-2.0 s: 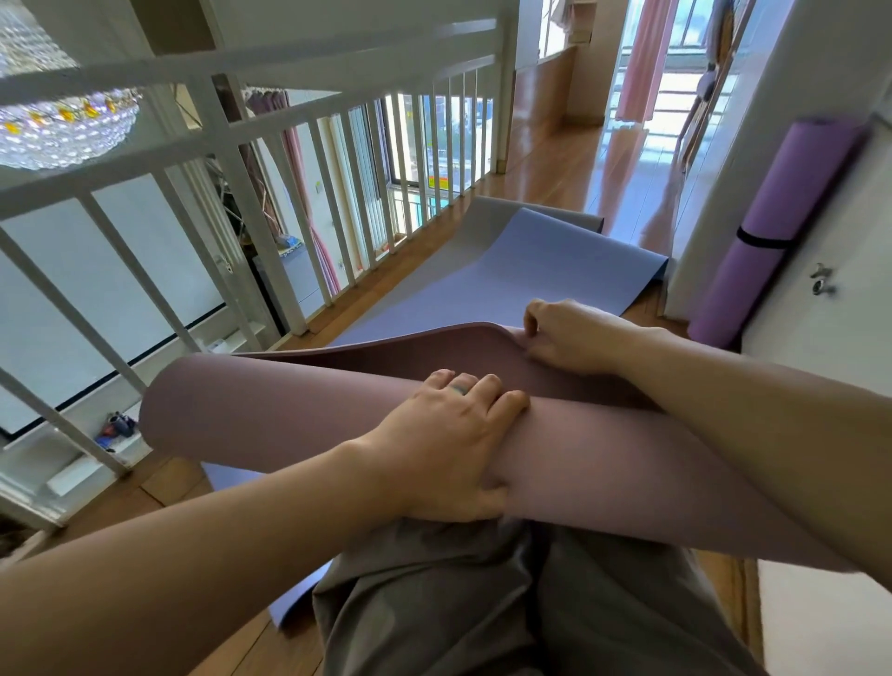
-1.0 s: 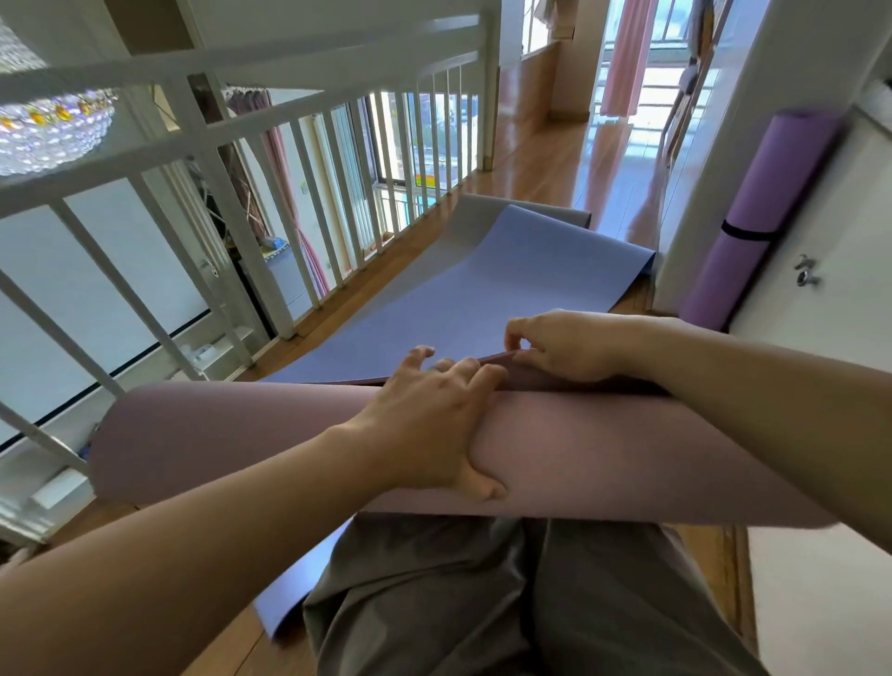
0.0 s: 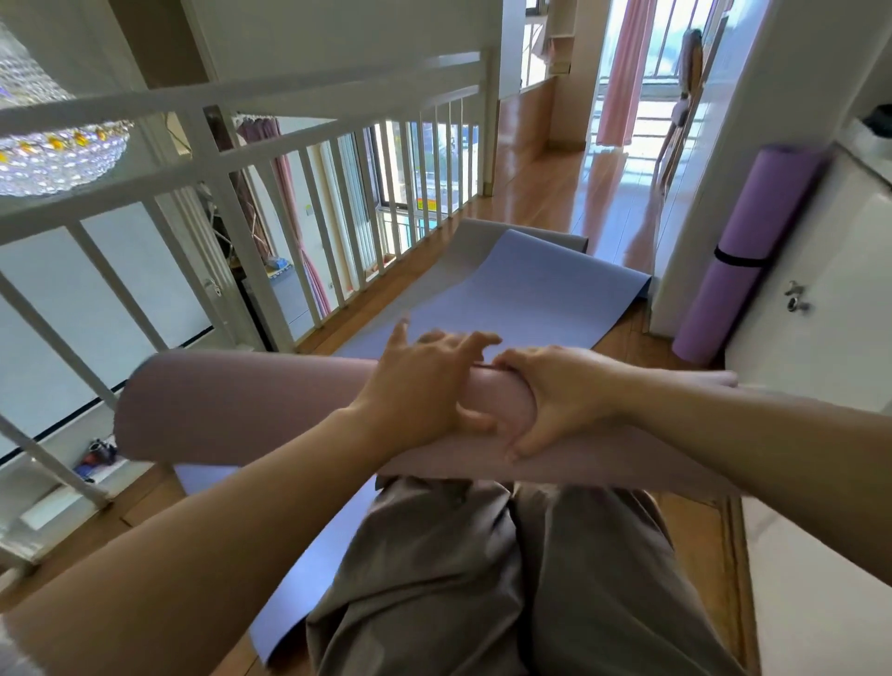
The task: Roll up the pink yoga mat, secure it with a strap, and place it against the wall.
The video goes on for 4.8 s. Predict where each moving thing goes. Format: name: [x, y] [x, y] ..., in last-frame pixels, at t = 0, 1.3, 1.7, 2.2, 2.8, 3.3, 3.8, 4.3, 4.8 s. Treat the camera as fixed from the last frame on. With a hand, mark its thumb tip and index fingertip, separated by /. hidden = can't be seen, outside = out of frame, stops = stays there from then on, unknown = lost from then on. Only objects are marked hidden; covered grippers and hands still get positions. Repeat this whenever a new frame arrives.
pink yoga mat: [453, 418] [545, 292] [555, 311] [570, 314] [580, 332] [593, 333] [594, 327] stops
left hand: [506, 416]/[502, 326] [505, 293]/[516, 312] [519, 313]/[525, 330] [535, 293]/[534, 290] [559, 221]/[554, 292] [592, 247]/[582, 265] [603, 255]/[597, 264] [590, 280]/[595, 284] [588, 281]/[585, 285]
right hand: [499, 450]/[483, 367] [595, 272]/[571, 307] [594, 290]/[582, 327] [617, 296]/[609, 276] [641, 220]/[622, 301] [638, 198]/[630, 256] [609, 244]/[612, 261] [620, 274]/[622, 277] [608, 281]/[612, 282]

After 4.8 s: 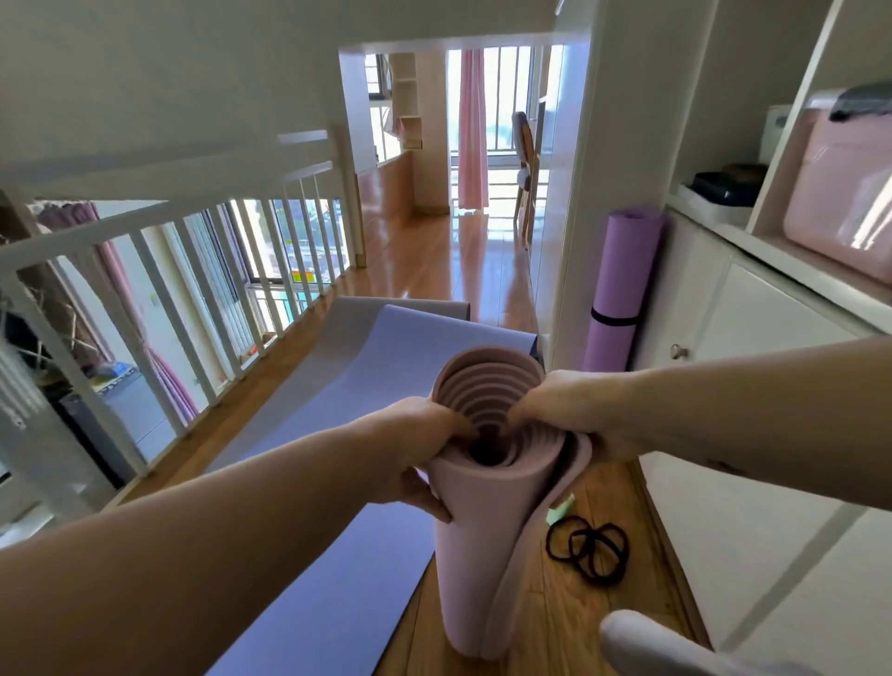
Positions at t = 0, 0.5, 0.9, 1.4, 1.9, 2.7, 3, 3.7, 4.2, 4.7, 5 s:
pink yoga mat: [491, 516] [494, 493] [485, 475] [488, 478] [492, 461] [478, 496] [471, 502] [474, 514] [474, 510] [482, 507] [492, 503]
left hand: [477, 443]/[475, 444] [491, 418]/[485, 423] [496, 383]/[486, 401] [514, 362]/[501, 365] [494, 329]/[501, 330] [469, 350]/[472, 345] [476, 412]/[474, 416] [458, 432]/[451, 443] [458, 426]/[446, 440] [469, 415]/[454, 425] [477, 419]/[473, 426]
right hand: [506, 435]/[510, 432] [499, 412]/[506, 425] [486, 393]/[487, 411] [500, 415]/[500, 418] [502, 350]/[506, 388] [526, 459]/[496, 405] [511, 473]/[488, 422] [495, 475]/[478, 423] [497, 471]/[480, 418] [505, 465]/[493, 414] [512, 462]/[493, 400]

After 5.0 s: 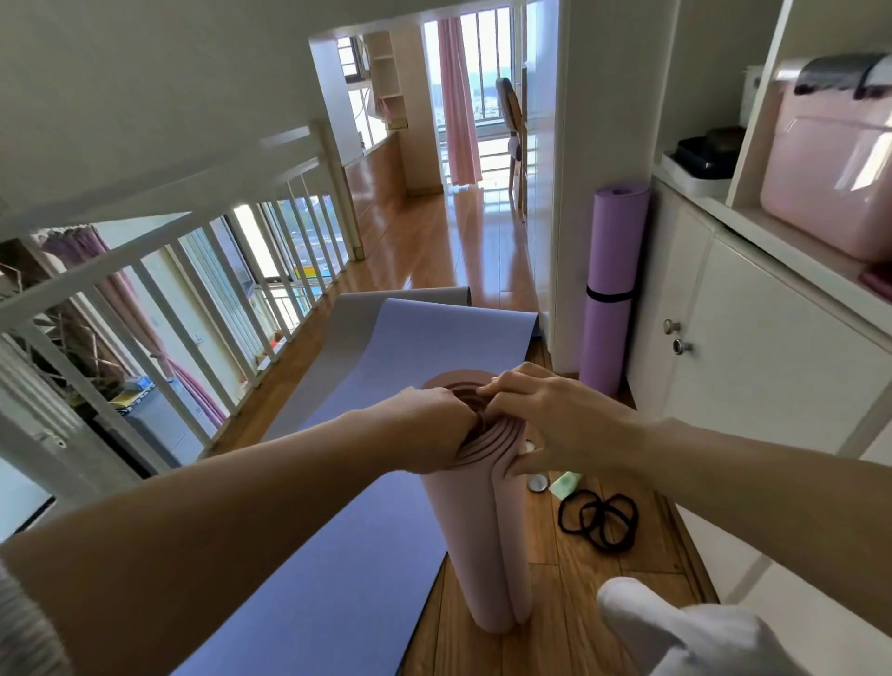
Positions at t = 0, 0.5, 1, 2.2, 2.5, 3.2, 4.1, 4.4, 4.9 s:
pink yoga mat: [481, 509] [481, 508] [500, 496] [523, 503] [526, 503] [510, 497] [496, 508] stops
left hand: [463, 432]/[462, 437] [459, 404]/[471, 412] [503, 405]/[490, 389] [544, 429]/[510, 381] [552, 430]/[517, 375] [531, 414]/[502, 365] [497, 422]/[468, 374] [501, 415]/[474, 368] [515, 422]/[483, 365]
right hand: [495, 472]/[476, 413] [483, 478]/[497, 419] [495, 416]/[501, 406] [512, 420]/[524, 424] [519, 413]/[534, 431] [510, 380]/[503, 380] [484, 380]/[481, 368] [488, 369]/[486, 367] [492, 386]/[504, 389]

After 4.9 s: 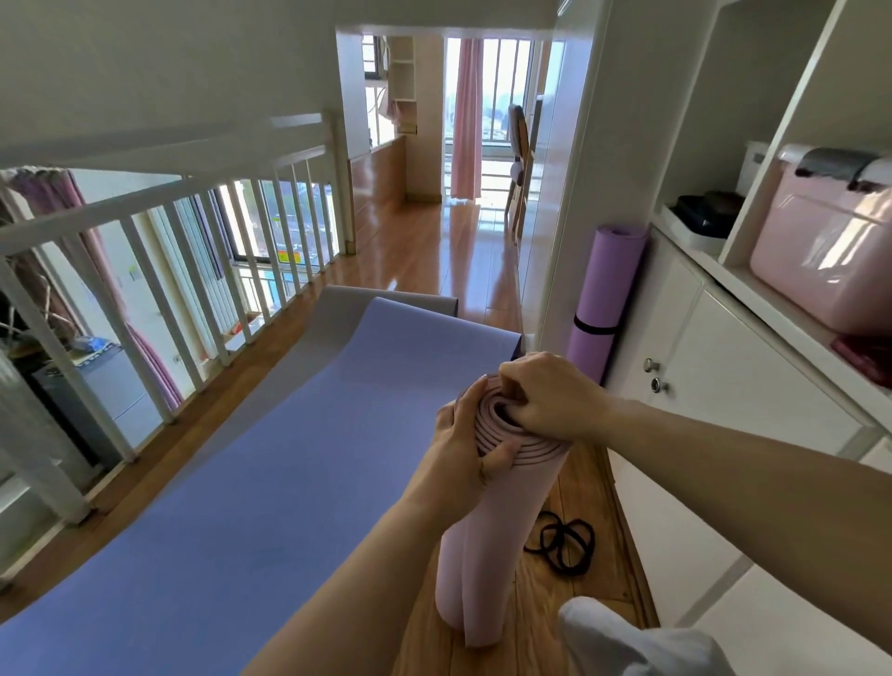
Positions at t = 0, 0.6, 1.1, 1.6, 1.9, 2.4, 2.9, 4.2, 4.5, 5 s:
pink yoga mat: [496, 516] [494, 496] [486, 475] [492, 471] [487, 470] [493, 474] [495, 480] [491, 492] [476, 447] [401, 363]
left hand: [518, 434]/[492, 375] [502, 418]/[485, 367] [486, 375]/[446, 364] [501, 430]/[476, 410] [473, 418]/[465, 409] [475, 432]/[475, 367] [471, 429]/[490, 380] [481, 423]/[486, 351] [469, 423]/[508, 366] [418, 399]/[432, 369]
right hand: [498, 397]/[512, 401] [507, 336]/[502, 329] [475, 345]/[469, 331] [475, 339]/[465, 338] [476, 347]/[464, 341] [480, 364]/[481, 347] [482, 360]/[474, 369] [494, 444]/[488, 378] [499, 433]/[496, 382] [430, 400]/[438, 377]

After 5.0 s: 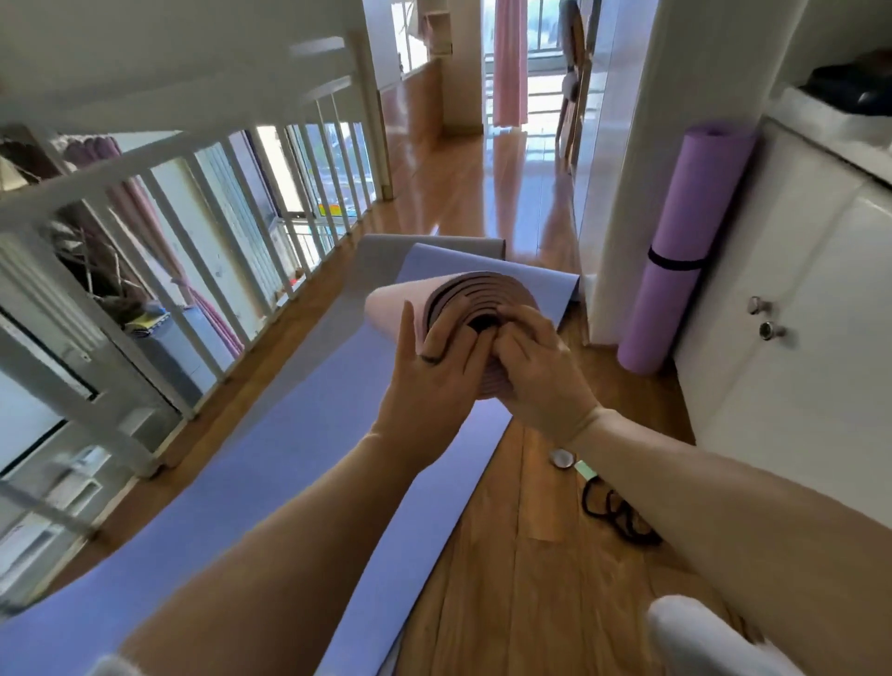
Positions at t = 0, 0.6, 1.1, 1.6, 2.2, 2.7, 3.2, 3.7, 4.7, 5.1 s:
pink yoga mat: [439, 318] [502, 394] [503, 440] [498, 439] [486, 423] outside outside outside outside outside
wide black elastic strap: [622, 513] [622, 513] [622, 513] [636, 496] [658, 446] outside outside outside outside outside
left hand: [462, 361]/[478, 323] [538, 439]/[571, 419] [563, 542]/[597, 542] [552, 545]/[585, 550] [433, 427]/[474, 407] outside outside outside outside outside
right hand: [478, 362]/[487, 334] [592, 411]/[592, 406] [620, 562]/[611, 550] [635, 496]/[632, 493] [641, 388]/[624, 388] [491, 674]/[515, 653] outside outside [451, 649]/outside outside

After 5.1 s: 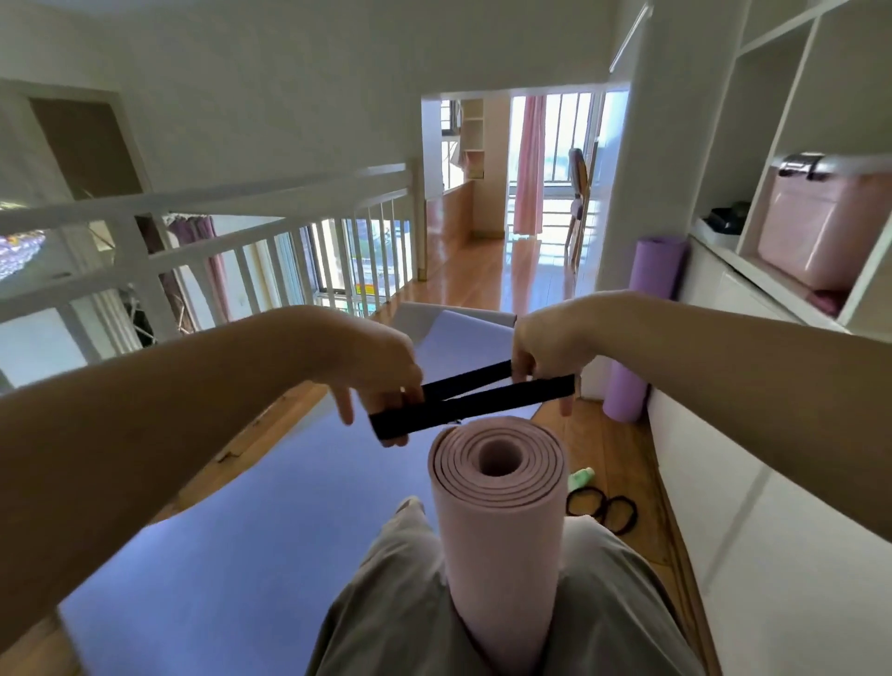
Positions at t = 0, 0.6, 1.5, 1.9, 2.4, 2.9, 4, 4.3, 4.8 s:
pink yoga mat: [502, 551] [502, 551] [502, 551] [502, 551] [502, 551] [502, 551] [505, 407] [504, 413] [504, 458]
wide black elastic strap: [474, 400] [490, 488] [509, 447] [511, 407] [497, 470] [495, 485] [500, 478] [498, 480] [501, 510]
left hand: [420, 389]/[418, 421] [431, 463]/[433, 402] [461, 446]/[470, 427] [477, 400]/[472, 392] [474, 471]/[467, 436] [475, 482]/[467, 461] [472, 461]/[476, 463] [466, 408]/[473, 422] [498, 388]/[485, 368]
right hand: [537, 385]/[512, 384] [554, 460]/[523, 390] [549, 438]/[527, 408] [546, 403]/[533, 381] [527, 463]/[515, 435] [518, 477]/[509, 452] [520, 348]/[517, 356] [517, 358]/[516, 363] [522, 453]/[500, 384]

